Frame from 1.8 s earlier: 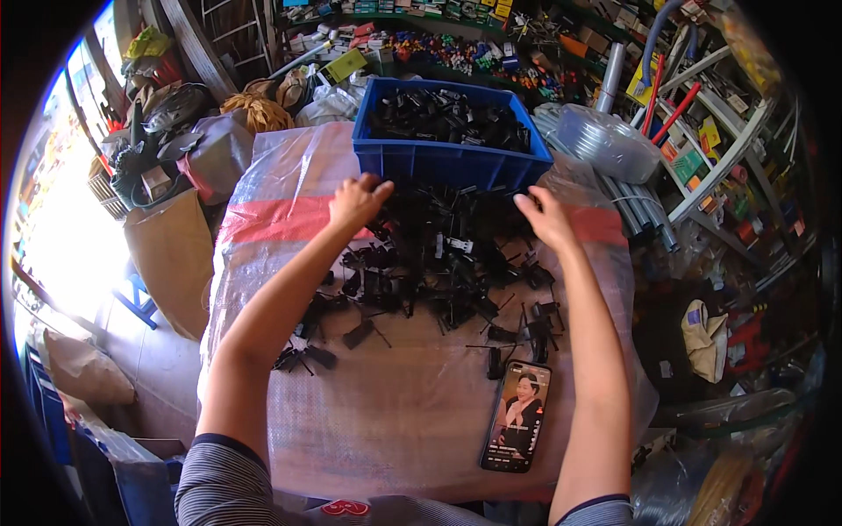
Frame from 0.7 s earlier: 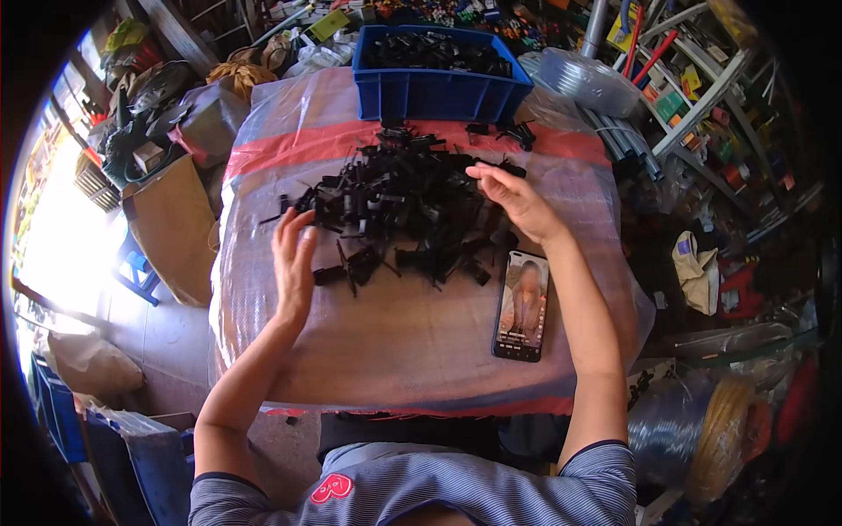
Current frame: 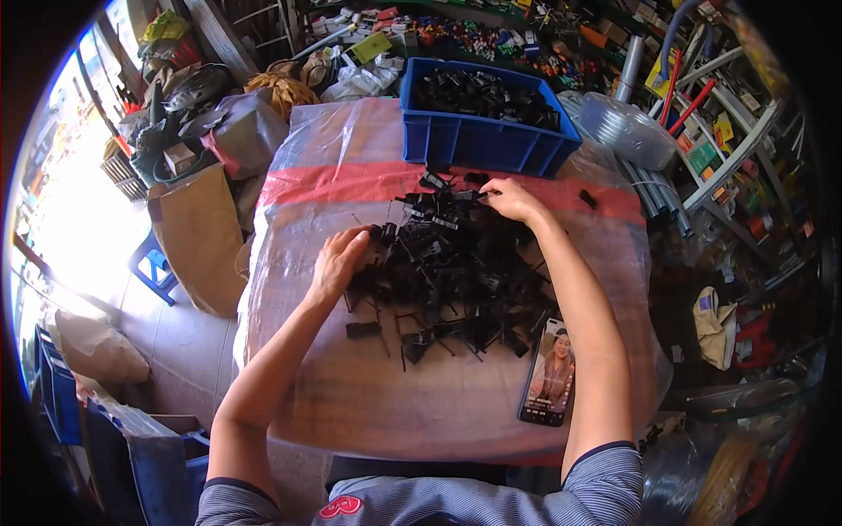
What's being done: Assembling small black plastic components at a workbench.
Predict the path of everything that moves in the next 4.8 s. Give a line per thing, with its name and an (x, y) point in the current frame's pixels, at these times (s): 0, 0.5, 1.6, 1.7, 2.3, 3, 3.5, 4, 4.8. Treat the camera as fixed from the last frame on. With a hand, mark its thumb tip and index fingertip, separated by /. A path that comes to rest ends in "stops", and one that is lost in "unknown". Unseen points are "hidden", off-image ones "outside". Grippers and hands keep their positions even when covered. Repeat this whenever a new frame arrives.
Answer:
pile of black plastic parts: (445, 270) (444, 292) stops
small black plastic part: (588, 199) (576, 195) (501, 186) (482, 193) (425, 323) (410, 336) (408, 335) (408, 328) hidden
left hand: (360, 237)/(366, 230) (336, 241)/(336, 230) (470, 151)/(475, 117) (464, 191)/(475, 154) (409, 322)/(412, 307) (407, 336)/(408, 319) (392, 311)/(403, 314) (411, 332)/(405, 316) (397, 320)/(400, 298)
right hand: (479, 199)/(482, 193) (562, 195)/(569, 184) (485, 199)/(481, 185) (481, 207)/(474, 194) (440, 303)/(450, 281) (425, 333)/(419, 321) (412, 345)/(414, 314) (412, 336)/(417, 314) (462, 294)/(463, 280)

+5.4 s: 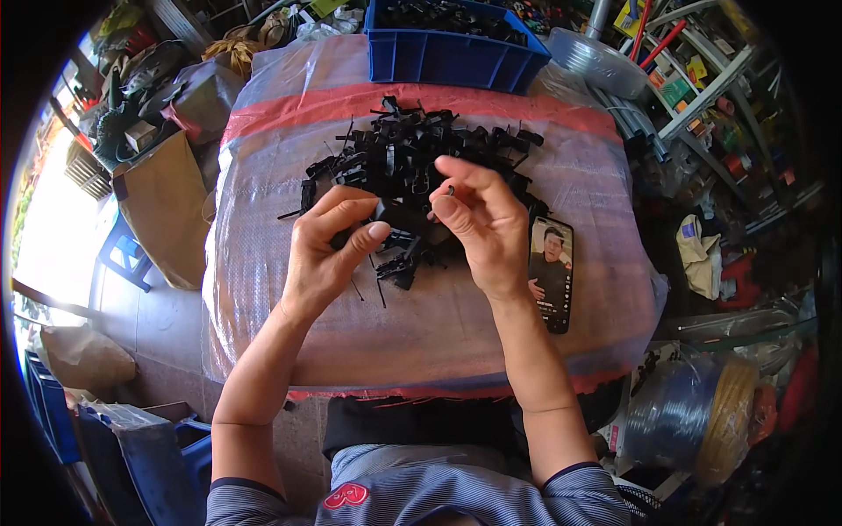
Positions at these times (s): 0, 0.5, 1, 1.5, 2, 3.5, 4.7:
small black plastic part: (401, 217) (392, 232) (389, 218) (400, 218) (329, 230) hidden hidden
small black plastic part: hidden hidden hidden hidden (410, 210) (396, 230) (332, 230)
left hand: (388, 228)/(382, 211) (393, 249)/(390, 219) (361, 207)/(375, 208) (395, 227)/(392, 219) (336, 204)/(344, 179) (396, 244)/(394, 220) (332, 194)/(342, 174)
right hand: (438, 203)/(437, 172) (410, 229)/(400, 219) (389, 257)/(392, 196) (405, 229)/(401, 198) (429, 214)/(432, 207) (417, 223)/(407, 215) (427, 193)/(423, 172)

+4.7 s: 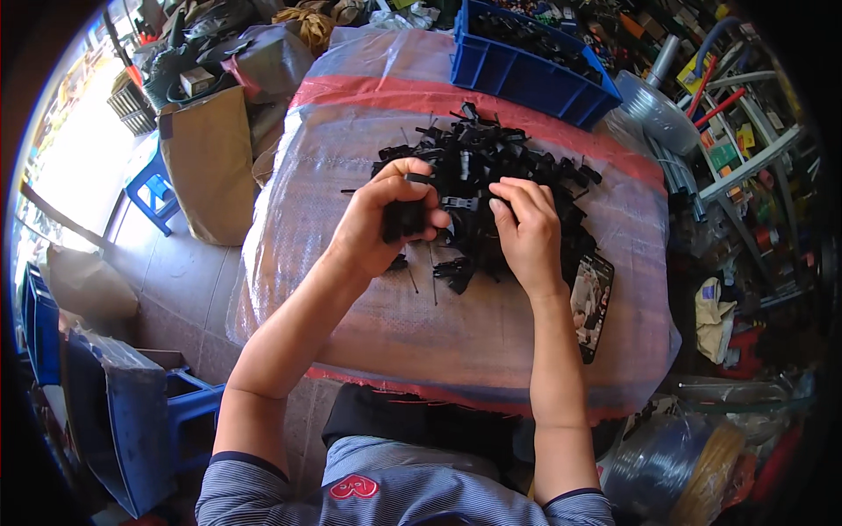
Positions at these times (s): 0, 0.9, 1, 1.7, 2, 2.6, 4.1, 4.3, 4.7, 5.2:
small black plastic part: (495, 197) (482, 223) (472, 226) (468, 228) (468, 225) (534, 104) hidden hidden hidden hidden
small black plastic part: hidden hidden hidden hidden hidden hidden (521, 194) (524, 174) (476, 225) (473, 219)
left hand: (415, 182)/(426, 165) (473, 235)/(464, 224) (472, 238)/(465, 224) (447, 209)/(449, 207) (462, 226)/(459, 225) (530, 95)/(517, 88) (547, 53)/(542, 38) (500, 171)/(502, 151) (470, 241)/(474, 219) (473, 236)/(472, 216)
right hand: (497, 203)/(498, 183) (512, 223)/(509, 209) (493, 232)/(487, 218) (458, 255)/(475, 205) (467, 239)/(477, 205) (495, 230)/(531, 183) (518, 209)/(529, 197) (526, 198)/(538, 190) (498, 218)/(509, 197) (488, 225)/(489, 217)

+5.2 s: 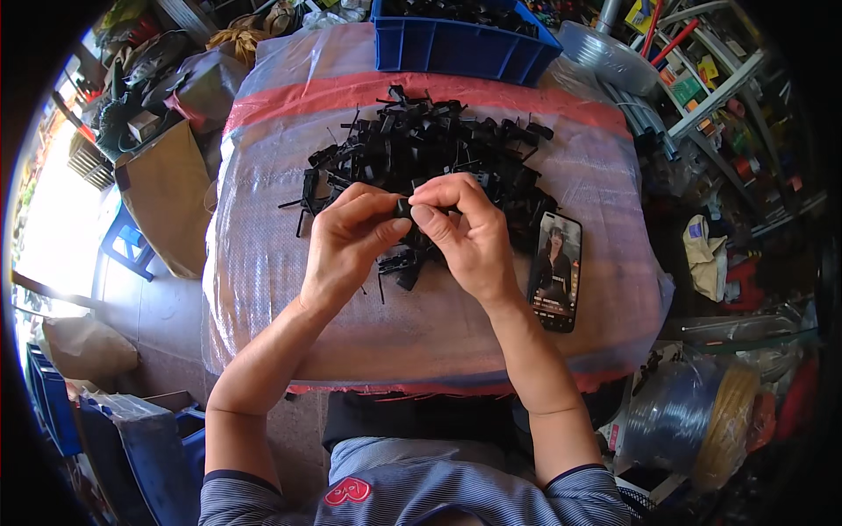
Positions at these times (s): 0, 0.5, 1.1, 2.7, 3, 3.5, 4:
small black plastic part: (403, 209) (387, 197) (410, 219) hidden hidden hidden hidden
small black plastic part: hidden hidden hidden (399, 213) (403, 223) (409, 216) (422, 221)
left hand: (407, 226)/(404, 205) (372, 193)/(378, 189) (404, 223)/(398, 212) (406, 227)/(402, 203) (404, 235)/(404, 210) (390, 202)/(397, 204) (417, 228)/(413, 215)
right hand: (417, 212)/(417, 203) (400, 240)/(398, 188) (406, 228)/(410, 200) (424, 211)/(419, 200) (427, 215)/(419, 211) (408, 236)/(407, 191) (414, 227)/(420, 201)

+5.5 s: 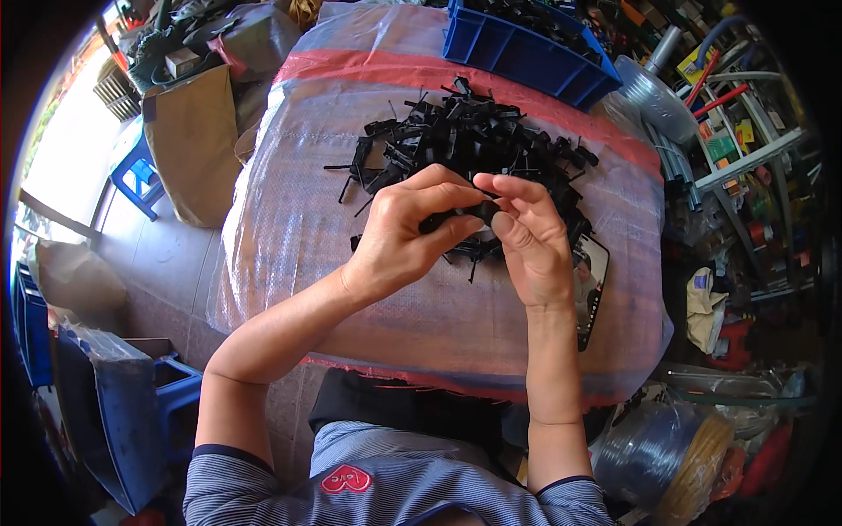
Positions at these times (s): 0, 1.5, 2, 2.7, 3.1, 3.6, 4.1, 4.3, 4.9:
small black plastic part: (482, 212) (407, 199) hidden hidden hidden hidden hidden hidden hidden
small black plastic part: hidden (451, 234) (477, 203) (478, 213) (482, 218) (463, 201) (474, 212) (475, 218) (462, 99)
left hand: (475, 228)/(479, 201) (419, 157)/(419, 148) (456, 190)/(451, 182) (471, 221)/(466, 209) (471, 233)/(478, 211) (446, 178)/(447, 182) (467, 212)/(458, 209) (466, 219)/(457, 214) (465, 82)/(454, 78)
right hand: (501, 216)/(496, 193) (475, 260)/(473, 244) (492, 218)/(497, 203) (499, 214)/(491, 202) (507, 210)/(494, 202) (465, 237)/(479, 188) (469, 224)/(478, 193) (465, 225)/(477, 200) (458, 233)/(485, 179)

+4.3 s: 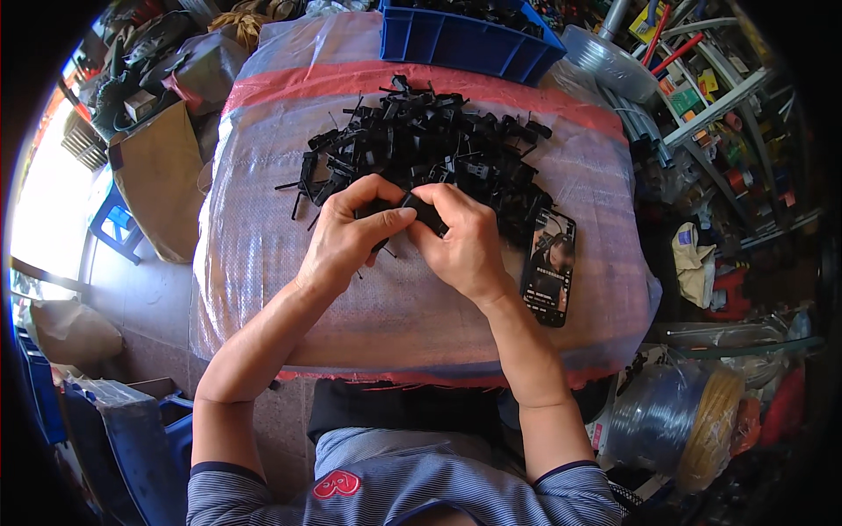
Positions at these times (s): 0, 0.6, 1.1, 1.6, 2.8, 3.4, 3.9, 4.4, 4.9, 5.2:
small black plastic part: (420, 210) (384, 97) hidden hidden hidden hidden hidden hidden hidden hidden
small black plastic part: hidden hidden hidden hidden (401, 184) (410, 195) (406, 205) (410, 209) (413, 194) (343, 151)
left hand: (410, 213)/(402, 210) (385, 79)/(375, 79) outside (375, 164)/(381, 151) (382, 173)/(397, 179) (405, 203)/(410, 190) (401, 215)/(406, 192) (395, 189)/(400, 200) (409, 194)/(404, 189) (336, 143)/(338, 142)
right hand: (412, 219)/(417, 192) (403, 228)/(417, 170) (392, 272)/(388, 238) (419, 209)/(408, 173) (439, 177)/(446, 152) (428, 194)/(425, 174) (428, 198)/(423, 195) (407, 222)/(409, 183) (402, 200)/(410, 175) (386, 218)/(393, 189)

